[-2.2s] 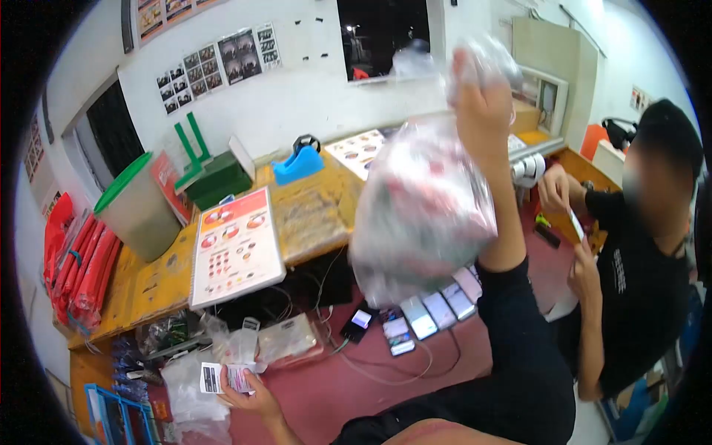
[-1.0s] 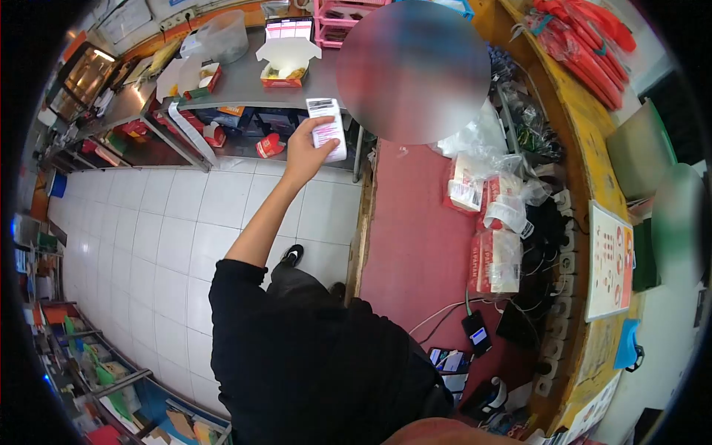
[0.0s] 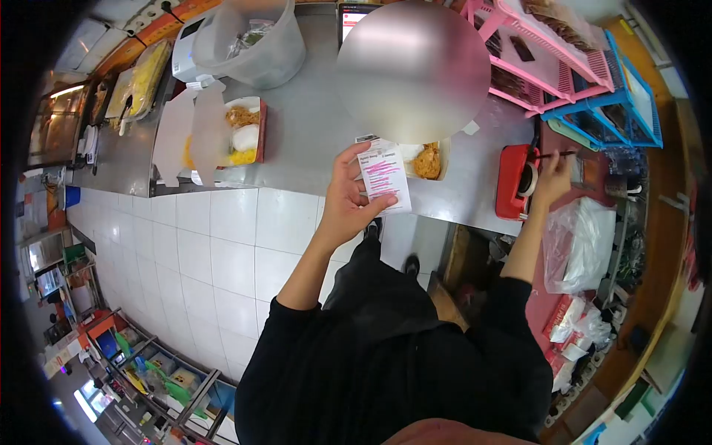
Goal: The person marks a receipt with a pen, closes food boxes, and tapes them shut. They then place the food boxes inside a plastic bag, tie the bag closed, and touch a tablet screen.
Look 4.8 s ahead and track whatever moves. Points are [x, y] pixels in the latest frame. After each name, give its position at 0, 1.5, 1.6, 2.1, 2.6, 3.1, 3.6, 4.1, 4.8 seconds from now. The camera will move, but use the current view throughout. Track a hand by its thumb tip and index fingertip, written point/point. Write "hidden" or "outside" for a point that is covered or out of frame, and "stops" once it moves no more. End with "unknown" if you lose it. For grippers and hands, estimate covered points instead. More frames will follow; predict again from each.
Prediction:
paper receipt with pink marks: [384, 176] [284, 191] [306, 189] [358, 158] [394, 177] [387, 184] [376, 183] [365, 182] [344, 189]
black pen: [554, 155] [468, 164] [481, 163] [506, 176] [449, 225] [448, 231] [434, 233] [415, 237] [397, 234]
red chicken and rice box: [238, 131] [293, 145] [328, 145] [375, 138] stops
left hand: [394, 196]/[367, 138] [281, 174]/[276, 167] [302, 170]/[298, 161] [369, 175]/[356, 138] [409, 220]/[406, 162] [400, 222]/[401, 168] [389, 221]/[388, 166] [382, 225]/[376, 162] [365, 226]/[360, 181]
right hand: [552, 148]/[556, 150] [471, 156]/[475, 151] [481, 153]/[483, 150] [502, 164]/[492, 158] [419, 209]/[430, 203] [414, 219]/[422, 213] [402, 214]/[409, 211] [386, 221]/[391, 212] [369, 223]/[372, 214]

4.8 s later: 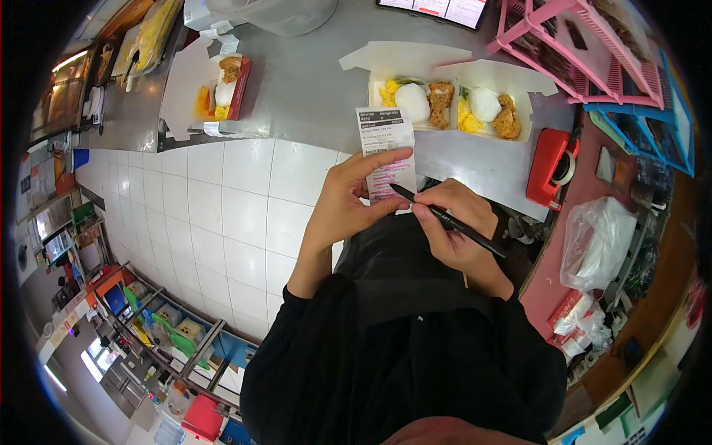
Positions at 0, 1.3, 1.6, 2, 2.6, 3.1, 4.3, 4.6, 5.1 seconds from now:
paper receipt with pink marks: [387, 156] [219, 178] [229, 154] [237, 152] [245, 172] [244, 181] [258, 203] [263, 201] [316, 154]
black pen: [447, 219] [255, 74] [317, 87] [302, 120] [277, 168] [292, 184] [294, 223] [300, 223] [482, 146]
red chicken and rice box: [221, 90] [228, 90] [292, 100] [319, 109] stops
left hand: [406, 201]/[407, 149] [229, 178]/[210, 171] [254, 166]/[218, 140] [265, 179]/[226, 131] [271, 201]/[233, 152] [271, 197]/[233, 161] [284, 219]/[244, 182] [291, 219]/[251, 180] [339, 172]/[300, 121]
right hand: [416, 201]/[422, 193] [253, 70]/[247, 69] [315, 86]/[310, 82] [281, 127]/[276, 118] [268, 165]/[265, 159] [282, 187]/[278, 179] [280, 220]/[276, 216] [288, 219]/[282, 214] [472, 150]/[475, 148]

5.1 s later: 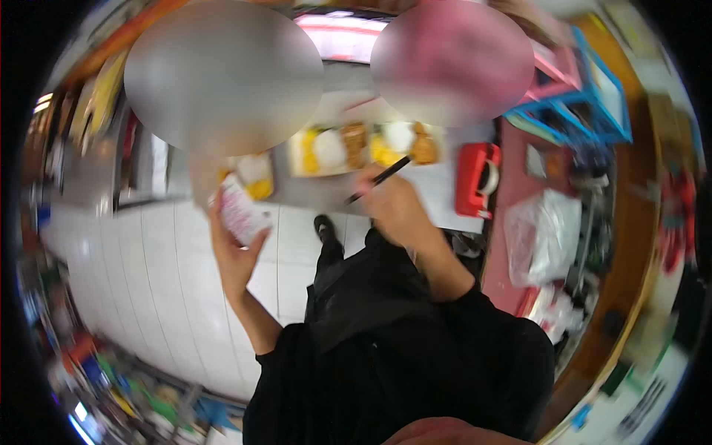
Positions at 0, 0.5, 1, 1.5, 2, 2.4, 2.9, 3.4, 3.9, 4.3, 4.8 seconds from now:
black pen: [378, 179] [507, 162] [503, 156] [498, 149] [493, 143] stops
red chicken and rice box: [405, 142] [405, 142] [405, 142] [407, 141] [399, 161] [399, 158] [394, 166] [388, 174] [388, 175] [394, 173] [392, 170]
left hand: [264, 224]/[225, 184] [270, 96]/[267, 60] [286, 75]/[290, 48] [394, 112]/[391, 101] [364, 149]/[380, 131] [369, 145]/[373, 126] [367, 151]/[366, 139] [363, 151]/[358, 141] [358, 152]/[354, 144] [371, 174]/[379, 134] [366, 186]/[387, 145]
right hand: [369, 185]/[375, 183] [510, 165]/[513, 163] [480, 116]/[482, 102] [435, 115]/[432, 100] [440, 162]/[442, 145] [440, 156]/[444, 140] [434, 163]/[436, 151] [426, 157]/[424, 167] [426, 158]/[423, 157] [419, 177]/[421, 147] [407, 195]/[402, 162]

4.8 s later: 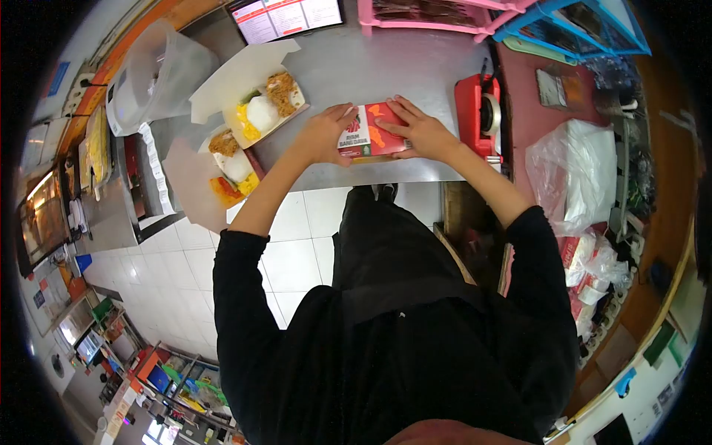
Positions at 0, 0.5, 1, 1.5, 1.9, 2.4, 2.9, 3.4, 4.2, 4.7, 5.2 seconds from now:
red chicken and rice box: [373, 130] [376, 126] [383, 127] [381, 128] [384, 129] [413, 81] [424, 65] stops
red chicken and rice box: [266, 108] [266, 108] [266, 108] [266, 108] [266, 108] [269, 107] [332, 119] [333, 123] [336, 128] stops
left hand: [347, 155]/[356, 106] [383, 154]/[381, 121] [391, 151]/[389, 126] [379, 154]/[395, 136] [378, 153]/[388, 137] [292, 128]/[295, 119] [278, 101]/[260, 85] [288, 93]/[286, 88] [288, 133]/[290, 114] [295, 127]/[290, 116] [305, 134]/[286, 103]
right hand: [395, 154]/[378, 120] [491, 137]/[506, 131] [488, 175]/[484, 175] [392, 154]/[388, 156] [391, 155]/[396, 152] [376, 106]/[382, 79] [367, 75]/[369, 61] [346, 74]/[350, 69] [368, 103]/[359, 87] [363, 105]/[367, 92] [365, 105]/[369, 79]

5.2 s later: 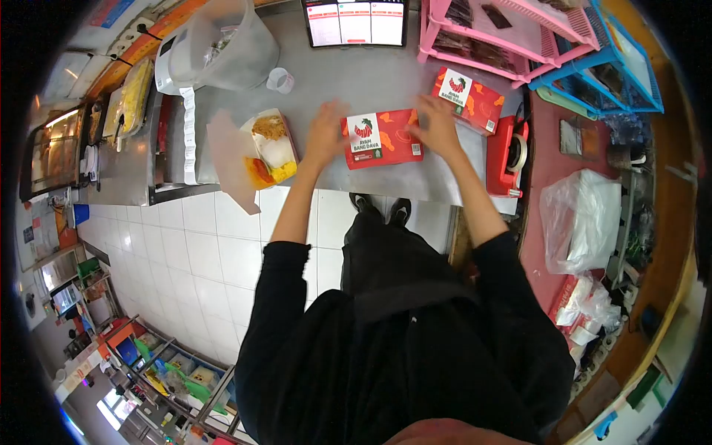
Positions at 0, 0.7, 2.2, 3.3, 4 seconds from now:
red chicken and rice box: [383, 138] [385, 137] [432, 154] stops
left hand: [353, 136]/[342, 104] [369, 163]/[370, 116] [426, 178]/[438, 154] [422, 180]/[424, 177] [425, 178]/[438, 154]
right hand: [413, 123]/[420, 101] [391, 163]/[389, 127] [475, 204]/[470, 200] [433, 174]/[430, 184] [436, 178]/[432, 186]

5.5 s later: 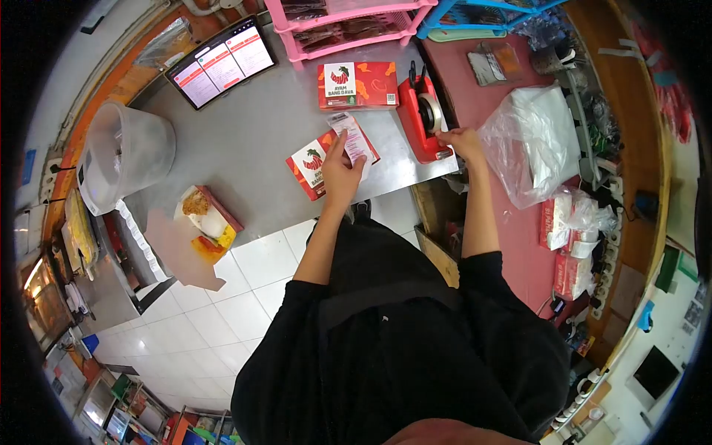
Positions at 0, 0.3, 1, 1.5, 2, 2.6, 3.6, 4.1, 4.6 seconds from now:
paper receipt with pink marks: [353, 142] [354, 146] [356, 146] [338, 145] [336, 144] [323, 147] stops
red chicken and rice box: [330, 159] [330, 159] [331, 161] [328, 158] [322, 151] [305, 155] stops
red chicken and rice box: [208, 224] [208, 224] [208, 224] [208, 224] [208, 224] [197, 217] [213, 202] [206, 192] [207, 189]
left hand: [363, 158]/[344, 128] [367, 158]/[340, 127] [366, 165]/[334, 133] [360, 168]/[328, 135] [346, 167]/[326, 130] [214, 235]/[199, 241] [175, 187]/[179, 185] [167, 193]/[162, 181] [184, 206]/[175, 191]
right hand: [438, 130]/[441, 135] [443, 138]/[442, 138] [448, 171]/[452, 173] [339, 150]/[352, 136] [360, 133]/[364, 145] [186, 189]/[187, 175] [211, 159]/[210, 154] [216, 149]/[210, 135] [225, 167]/[217, 151]

